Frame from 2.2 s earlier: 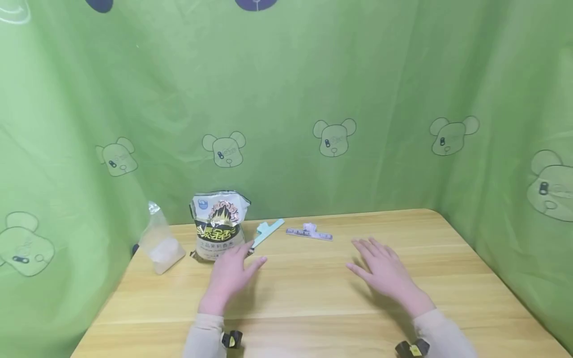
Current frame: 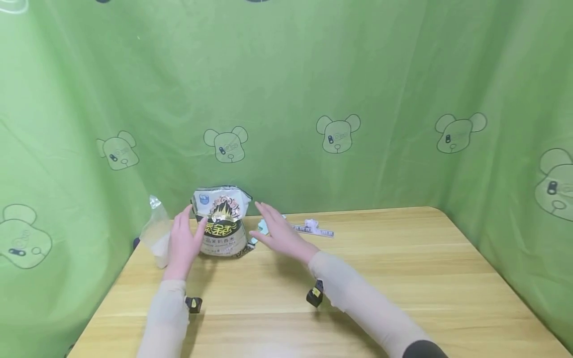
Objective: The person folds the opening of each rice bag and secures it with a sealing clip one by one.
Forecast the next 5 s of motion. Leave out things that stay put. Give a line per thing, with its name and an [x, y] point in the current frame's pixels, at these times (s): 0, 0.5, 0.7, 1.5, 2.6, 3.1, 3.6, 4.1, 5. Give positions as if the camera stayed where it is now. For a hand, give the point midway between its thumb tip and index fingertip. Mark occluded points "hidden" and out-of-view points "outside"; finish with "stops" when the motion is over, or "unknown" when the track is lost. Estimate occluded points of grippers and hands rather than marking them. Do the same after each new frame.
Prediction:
printed rice bag with black and yellow label: [222, 222] [222, 222] [222, 221] [221, 222] [228, 229] [233, 233] [239, 235] [249, 238] [268, 240]
left hand: [214, 210] [211, 200] [212, 197] [218, 201] [223, 210] [224, 215] [229, 216] [236, 217] [254, 220]
right hand: [268, 215] [261, 196] [255, 194] [253, 202] [258, 210] [264, 212] [272, 215] [281, 216] [300, 219]

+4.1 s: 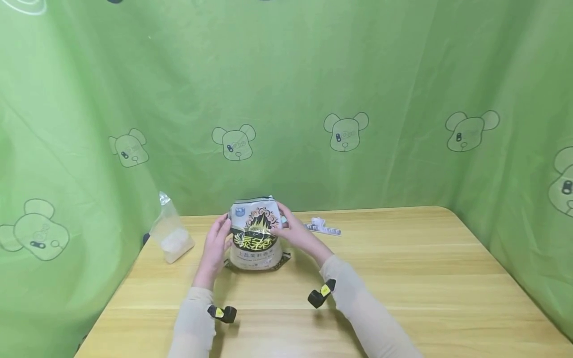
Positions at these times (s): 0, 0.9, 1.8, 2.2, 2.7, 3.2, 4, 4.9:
printed rice bag with black and yellow label: [256, 235] [274, 238] [291, 241] [297, 243] [305, 244] [315, 243] [328, 242] [329, 243]
left hand: [244, 215] [261, 218] [276, 221] [280, 224] [288, 226] [300, 225] [315, 224] [313, 214]
right hand: [288, 214] [307, 217] [324, 221] [331, 223] [339, 224] [349, 223] [362, 222] [356, 202]

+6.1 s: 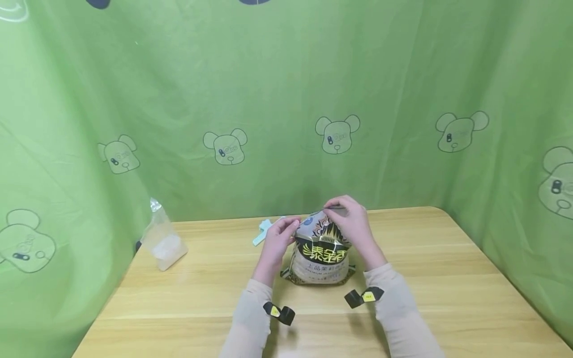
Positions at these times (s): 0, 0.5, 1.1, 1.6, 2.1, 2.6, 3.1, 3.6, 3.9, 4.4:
left hand: [313, 219] [315, 222] [316, 224] [317, 221] [316, 222] [320, 219] [329, 212] [334, 210] [332, 212] [328, 215]

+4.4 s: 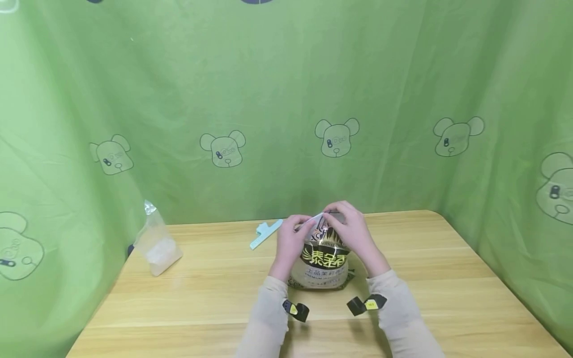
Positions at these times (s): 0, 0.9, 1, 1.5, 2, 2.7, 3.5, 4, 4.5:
left hand: [328, 219] [318, 224] [317, 225] [311, 226] [298, 224] [294, 222] [305, 216] [315, 218] [325, 218]

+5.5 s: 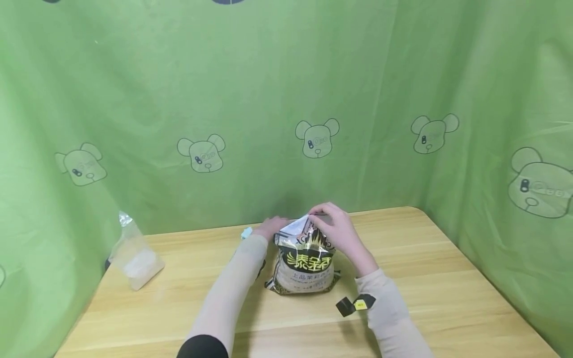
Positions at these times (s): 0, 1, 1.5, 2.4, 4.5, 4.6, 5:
purple sealing clip with dark patterned bar: hidden hidden hidden [273, 227] [260, 236] stops
left hand: [312, 224] [308, 226] [298, 231] [284, 222] [267, 228] stops

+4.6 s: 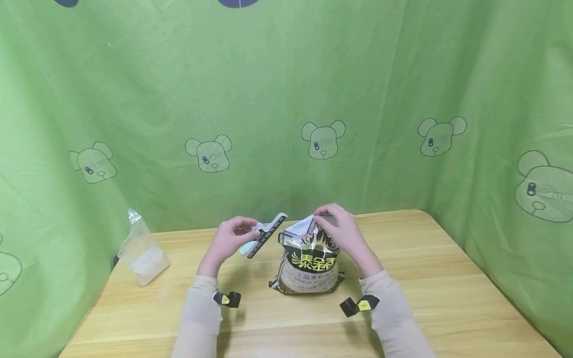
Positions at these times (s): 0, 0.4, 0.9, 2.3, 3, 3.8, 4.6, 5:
purple sealing clip with dark patterned bar: [265, 236] [266, 236] [267, 237] [272, 241] stops
left hand: [273, 228] [275, 230] [277, 230] [281, 235] stops

